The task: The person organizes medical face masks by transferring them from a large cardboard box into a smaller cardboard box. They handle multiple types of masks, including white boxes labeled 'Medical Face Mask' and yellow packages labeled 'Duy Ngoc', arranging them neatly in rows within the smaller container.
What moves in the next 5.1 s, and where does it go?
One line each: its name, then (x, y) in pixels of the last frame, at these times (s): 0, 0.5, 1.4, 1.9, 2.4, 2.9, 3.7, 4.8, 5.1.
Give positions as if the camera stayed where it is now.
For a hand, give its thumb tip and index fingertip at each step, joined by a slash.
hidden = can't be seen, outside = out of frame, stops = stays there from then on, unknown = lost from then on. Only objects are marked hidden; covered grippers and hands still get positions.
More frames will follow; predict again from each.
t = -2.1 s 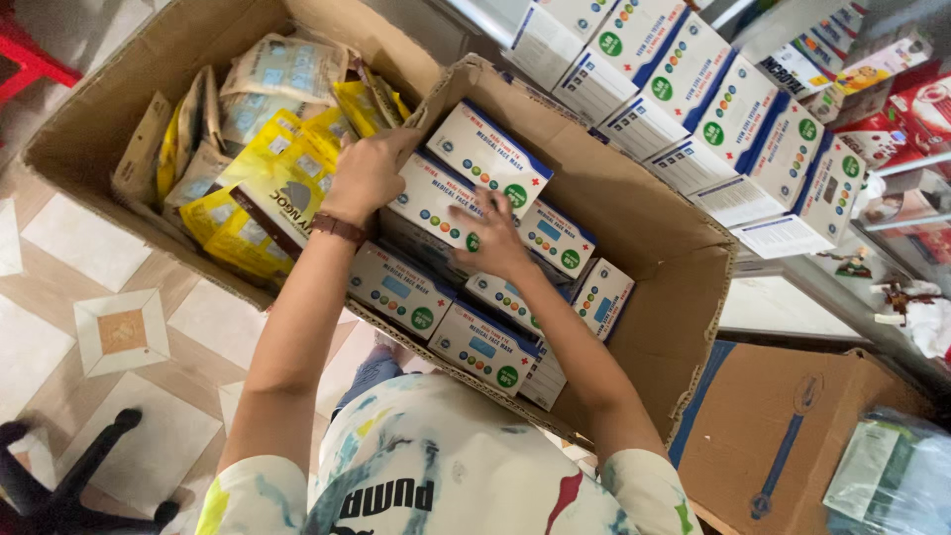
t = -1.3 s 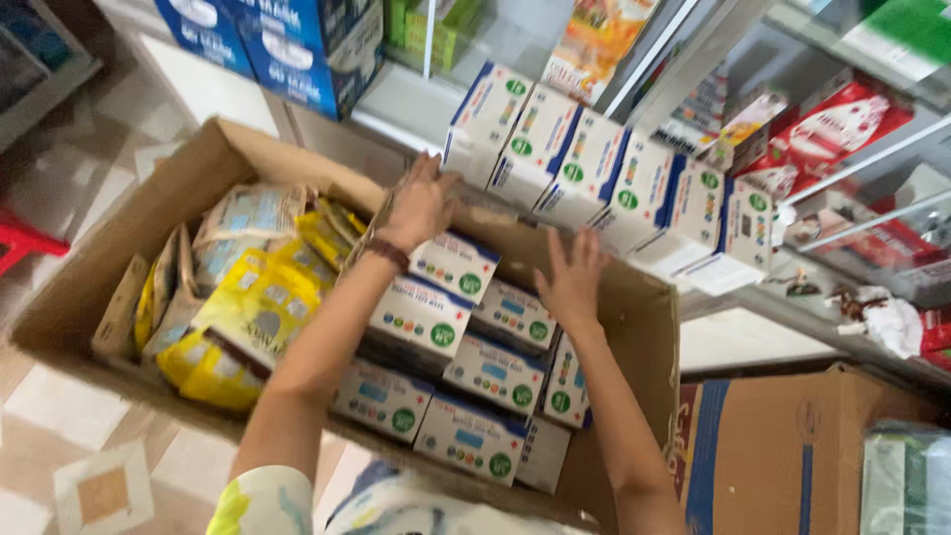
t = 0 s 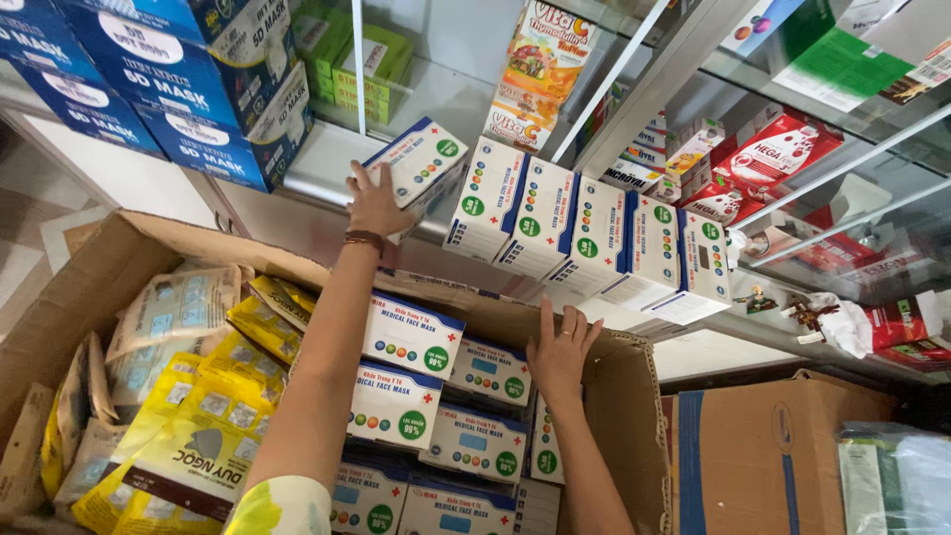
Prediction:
white medical face mask box: (416, 168) (388, 153) outside outside outside outside (329, 513) stops
white medical face mask box: (486, 198) (486, 198) (486, 198) (486, 198) (486, 198) (486, 198) (486, 198) (473, 185) (466, 179)
left hand: (421, 213)/(382, 160) (388, 199)/(347, 142) outside/(393, 491) (308, 510)/(311, 452) (252, 522)/(263, 472) (241, 526)/(253, 468) (314, 447)/(324, 400) (496, 251)/(467, 203) (481, 237)/(435, 189)
right hand: (534, 339)/(546, 299) (534, 341)/(548, 297) outside/(435, 488) outside/(464, 519) outside/(358, 525) outside/(329, 513) outside/(349, 495) (560, 349)/(575, 307) (562, 351)/(576, 310)

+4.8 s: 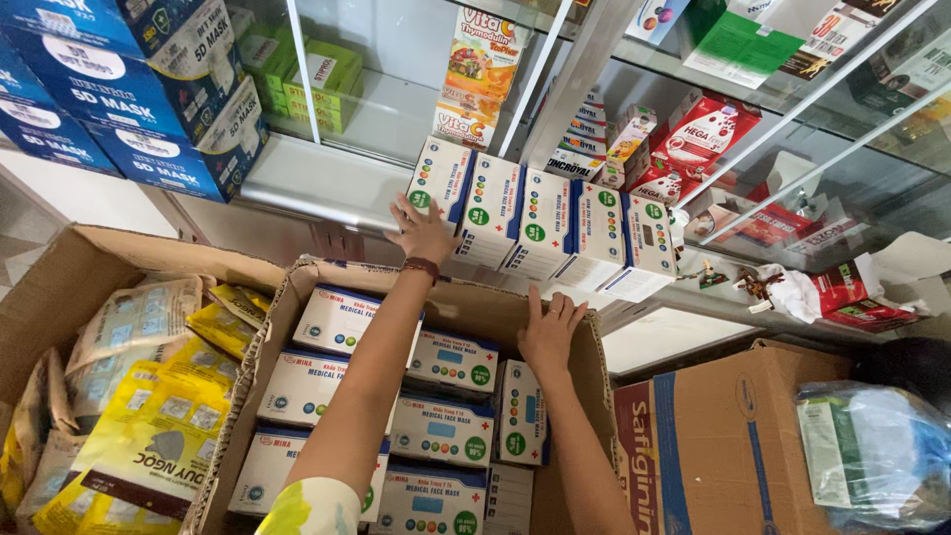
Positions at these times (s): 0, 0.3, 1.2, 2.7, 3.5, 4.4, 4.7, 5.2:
white medical face mask box: (437, 184) (431, 179) (427, 225) (493, 364) (467, 350) (475, 345) stops
left hand: (459, 241)/(428, 198) (445, 230)/(396, 187) (405, 312)/(407, 268) (305, 347)/(285, 293) (301, 345)/(287, 292) (355, 317)/(351, 279) (475, 272)/(476, 242) (505, 249)/(478, 213)
right hand: (526, 329)/(535, 287) (527, 331)/(537, 289) (488, 313)/(521, 266) (492, 403)/(473, 332) (475, 378)/(445, 326) (506, 326)/(505, 293) (537, 324)/(543, 288) (538, 333)/(546, 292)

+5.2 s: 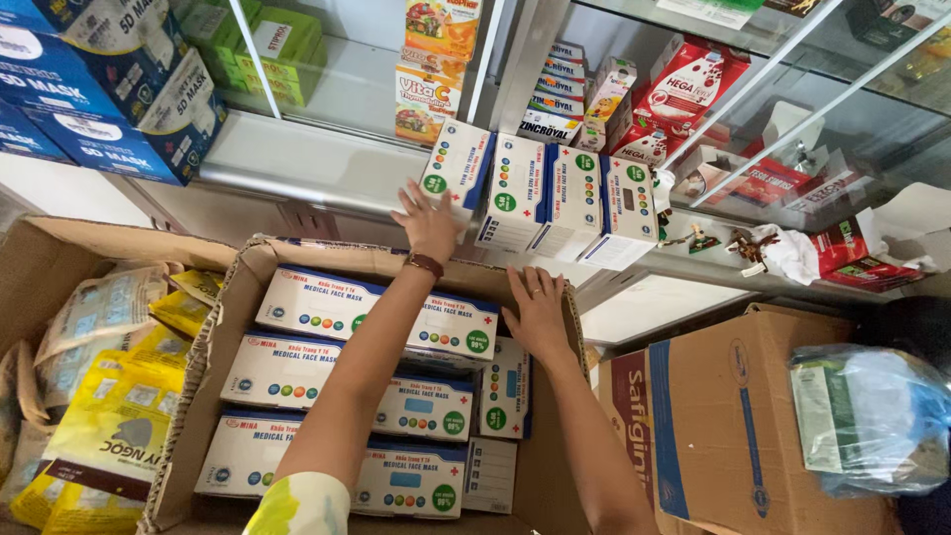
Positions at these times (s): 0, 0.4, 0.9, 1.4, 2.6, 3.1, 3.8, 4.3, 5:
white medical face mask box: (455, 169) (453, 166) (442, 143) (407, 219) (435, 391) (432, 386) (432, 384) (432, 387) (442, 378)
left hand: (473, 224)/(444, 189) (466, 220)/(425, 170) (436, 219)/(431, 159) (393, 307)/(416, 315) (274, 326)/(236, 270) (273, 326)/(232, 270) (271, 329)/(234, 270) (271, 333)/(238, 276) (518, 246)/(526, 216)
right hand: (506, 310)/(511, 267) (506, 309)/(514, 265) (503, 307)/(510, 264) (455, 290)/(503, 240) (445, 429)/(415, 357) (438, 425)/(401, 369) (430, 427)/(397, 376) (433, 433)/(402, 379) (540, 345)/(548, 303)

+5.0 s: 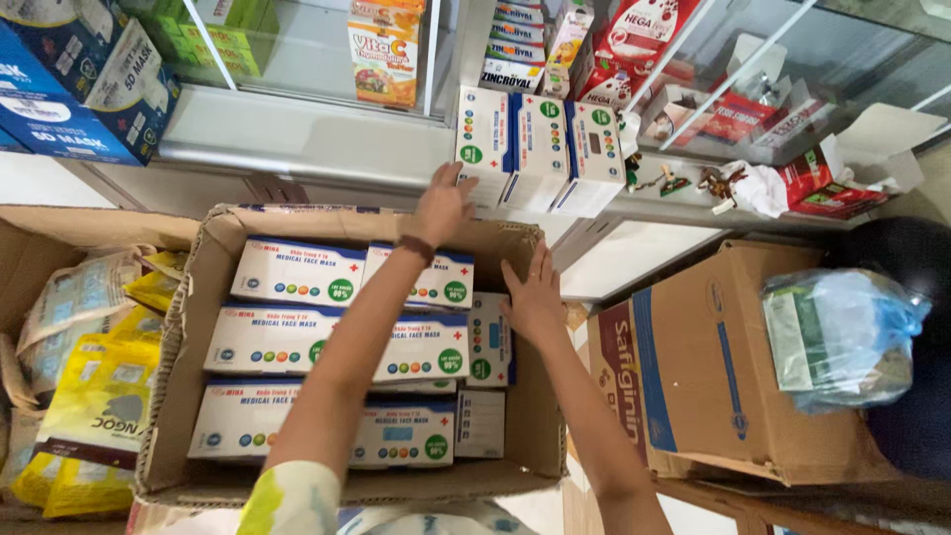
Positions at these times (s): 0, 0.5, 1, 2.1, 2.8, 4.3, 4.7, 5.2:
white medical face mask box: (483, 144) (469, 144) (473, 135) (424, 204) (423, 407) (392, 438) stops
white medical face mask box: (538, 152) (538, 152) (538, 152) (538, 152) (538, 152) (538, 152) (522, 153) (513, 139)
left hand: (473, 207)/(477, 176) (476, 183)/(452, 152) (498, 184)/(452, 140) (400, 321)/(430, 340) (375, 380)/(385, 342) (370, 394)/(376, 336) (375, 353)/(377, 315) (402, 337)/(406, 306)
right hand: (503, 303)/(507, 260) (503, 306)/(506, 270) (505, 300)/(510, 267) (436, 252)/(483, 210) (456, 457)/(430, 363) (412, 392)/(408, 358) (504, 211)/(537, 187) (477, 163)/(535, 135)

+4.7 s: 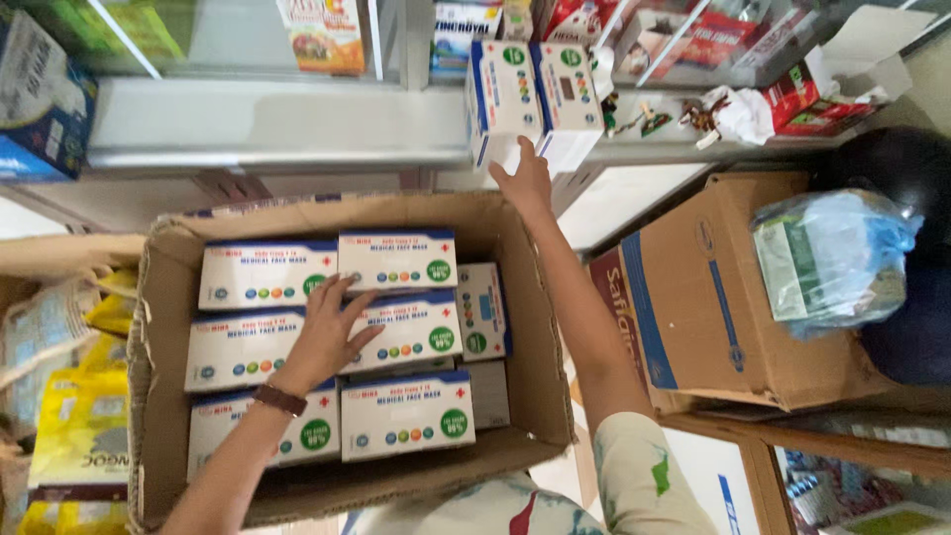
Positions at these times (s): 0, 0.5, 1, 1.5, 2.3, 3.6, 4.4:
white medical face mask box: (502, 101) (494, 83) (486, 85) (351, 210) (400, 366) (493, 312) (486, 297)
left hand: (378, 330)/(374, 292) (403, 310)/(402, 279) (398, 309)/(397, 277) (337, 284)/(342, 242) (353, 317)/(396, 317) (397, 369)/(392, 299) (391, 369)/(393, 300)
right hand: (491, 167)/(523, 136) (456, 117)/(514, 79) (469, 109)/(518, 55) (429, 256)/(485, 167) (485, 364)/(398, 387) (462, 313)/(509, 252) (455, 324)/(497, 260)

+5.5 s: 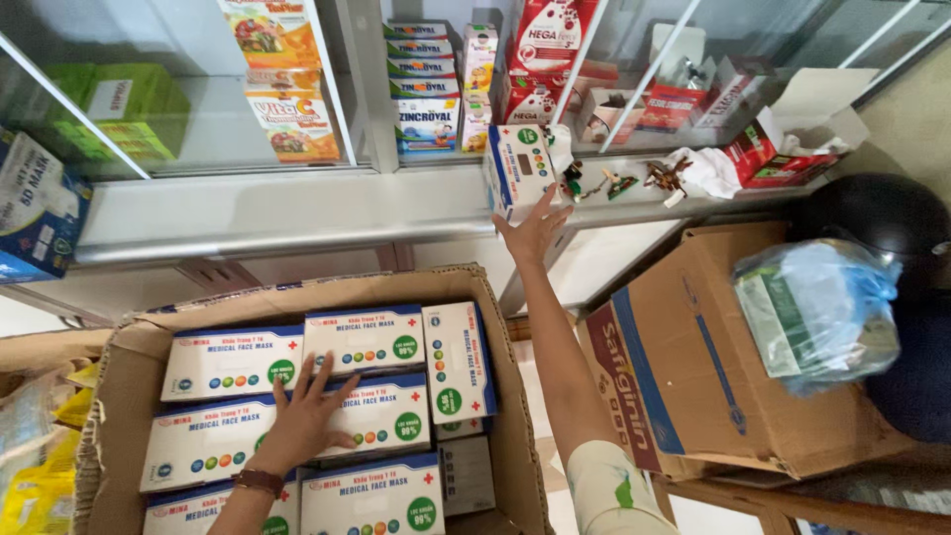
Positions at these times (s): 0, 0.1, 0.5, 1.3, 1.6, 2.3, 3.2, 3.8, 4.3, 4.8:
white medical face mask box: (520, 171) (523, 172) (515, 173) outside outside (472, 525) (472, 464) (485, 473) (498, 456) (498, 456)
left hand: (353, 448)/(356, 380) (354, 449)/(357, 379) (358, 443)/(359, 376) (418, 528)/(449, 449) outside/(448, 459) outside/(441, 461) (433, 512)/(424, 435) (435, 500)/(437, 430) (514, 359)/(509, 325) (593, 345)/(571, 316)
right hand: (492, 219)/(559, 186) (491, 217)/(550, 186) (502, 213)/(540, 182) (514, 470)/(564, 385) (465, 507)/(521, 421) (448, 462)/(498, 428) (477, 503)/(458, 410) (494, 511)/(449, 467) (539, 336)/(526, 324) (571, 228)/(565, 225)

